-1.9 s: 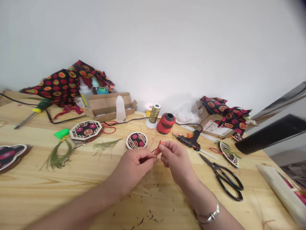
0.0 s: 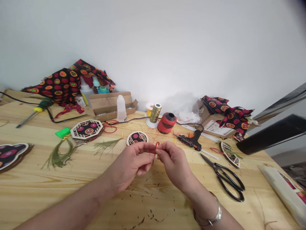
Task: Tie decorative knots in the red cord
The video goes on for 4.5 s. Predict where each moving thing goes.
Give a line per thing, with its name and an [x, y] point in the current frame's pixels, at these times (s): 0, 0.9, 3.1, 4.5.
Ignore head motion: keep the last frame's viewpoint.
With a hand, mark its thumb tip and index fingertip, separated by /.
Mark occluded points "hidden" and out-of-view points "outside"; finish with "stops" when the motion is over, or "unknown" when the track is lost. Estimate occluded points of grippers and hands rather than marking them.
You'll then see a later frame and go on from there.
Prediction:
left hand: [156, 154]/[156, 149] [155, 151]/[153, 158] [153, 148]/[153, 152] [156, 151]/[158, 159]
right hand: [158, 150]/[157, 155] [157, 151]/[157, 156] [153, 166]/[149, 165] [157, 148]/[158, 154]

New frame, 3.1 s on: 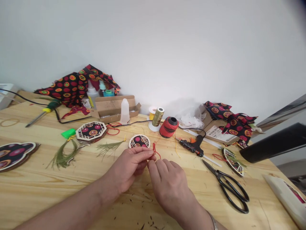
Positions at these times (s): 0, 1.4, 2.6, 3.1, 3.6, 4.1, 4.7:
red cord with thin gold thread: [155, 151] [160, 150] [161, 150] [160, 150] [160, 150] [160, 151] [157, 153]
left hand: [156, 152]/[156, 155] [158, 155]/[160, 163] [160, 162]/[163, 169] [159, 162]/[163, 170] [155, 153]/[156, 150] [159, 160]/[161, 153] [156, 159]/[156, 163]
right hand: [155, 170]/[151, 169] [159, 152]/[160, 159] [163, 147]/[163, 156] [163, 147]/[163, 157] [160, 150]/[163, 156] [158, 153]/[160, 160] [156, 154]/[157, 161]

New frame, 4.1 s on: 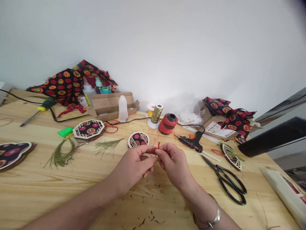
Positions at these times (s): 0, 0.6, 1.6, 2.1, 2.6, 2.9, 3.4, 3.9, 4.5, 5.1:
left hand: [158, 156]/[160, 150] [155, 156]/[156, 159] [157, 153]/[159, 158] [158, 154]/[159, 159] [155, 149]/[154, 155] [154, 148]/[153, 153] [154, 149]/[154, 151] [155, 149]/[154, 149] [153, 148]/[151, 149] [157, 153]/[158, 159]
right hand: [157, 150]/[159, 156] [155, 151]/[157, 157] [156, 149]/[159, 154] [155, 149]/[159, 155] [159, 148]/[155, 155] [159, 150]/[161, 157] [156, 154]/[156, 159] [154, 159]/[153, 162] [152, 166]/[149, 167] [156, 148]/[156, 155]

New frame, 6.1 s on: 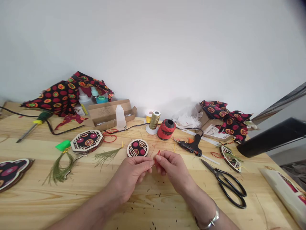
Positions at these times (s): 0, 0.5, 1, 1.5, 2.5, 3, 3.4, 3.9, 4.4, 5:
left hand: [155, 160]/[155, 166] [154, 162]/[155, 166] [155, 162]/[157, 166] [154, 157]/[154, 163] [155, 168]/[163, 170] [151, 170]/[158, 168] [156, 161]/[156, 158] [153, 164]/[158, 163] [153, 165]/[156, 168] [153, 165]/[153, 165]
right hand: [155, 156]/[156, 164] [153, 162]/[149, 161] [156, 159]/[158, 165] [159, 157]/[159, 163] [159, 154]/[160, 161] [159, 155]/[162, 160] [158, 157]/[160, 162] [156, 159]/[155, 165] [153, 161]/[154, 167] [153, 161]/[155, 168]

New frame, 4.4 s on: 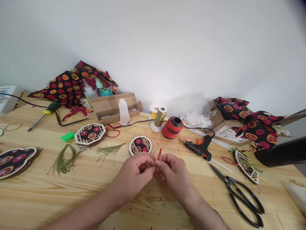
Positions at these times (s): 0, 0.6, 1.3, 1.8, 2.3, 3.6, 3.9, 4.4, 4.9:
red cord with thin gold thread: [159, 155] [159, 157] [158, 159] [159, 159] [158, 159] [155, 161] [154, 159] [155, 158] [155, 161]
left hand: [155, 166]/[158, 170] [154, 167]/[155, 167] [161, 171]/[163, 166] [158, 168]/[159, 173] [158, 168]/[159, 172] [155, 160]/[154, 161] [155, 159]/[154, 159] [154, 161]/[153, 159] [154, 161]/[152, 161]
right hand: [155, 161]/[156, 168] [155, 162]/[157, 170] [156, 162]/[157, 169] [156, 161]/[158, 168] [156, 161]/[160, 168] [162, 162]/[162, 172] [161, 159]/[162, 169] [152, 172]/[148, 173] [156, 178]/[156, 185]

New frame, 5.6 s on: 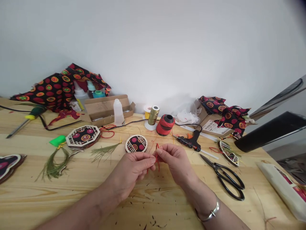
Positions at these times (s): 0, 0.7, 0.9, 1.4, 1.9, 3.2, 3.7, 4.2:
left hand: [156, 158]/[157, 164] [154, 155]/[153, 158] [154, 155]/[154, 158] [155, 154]/[154, 159] [156, 155]/[156, 160] [154, 162]/[162, 164] [154, 165]/[159, 166] [151, 163]/[156, 164]
right hand: [156, 149]/[157, 156] [150, 161]/[148, 155] [152, 158]/[150, 155] [153, 157]/[154, 156] [154, 153]/[155, 158] [158, 149]/[159, 155] stops

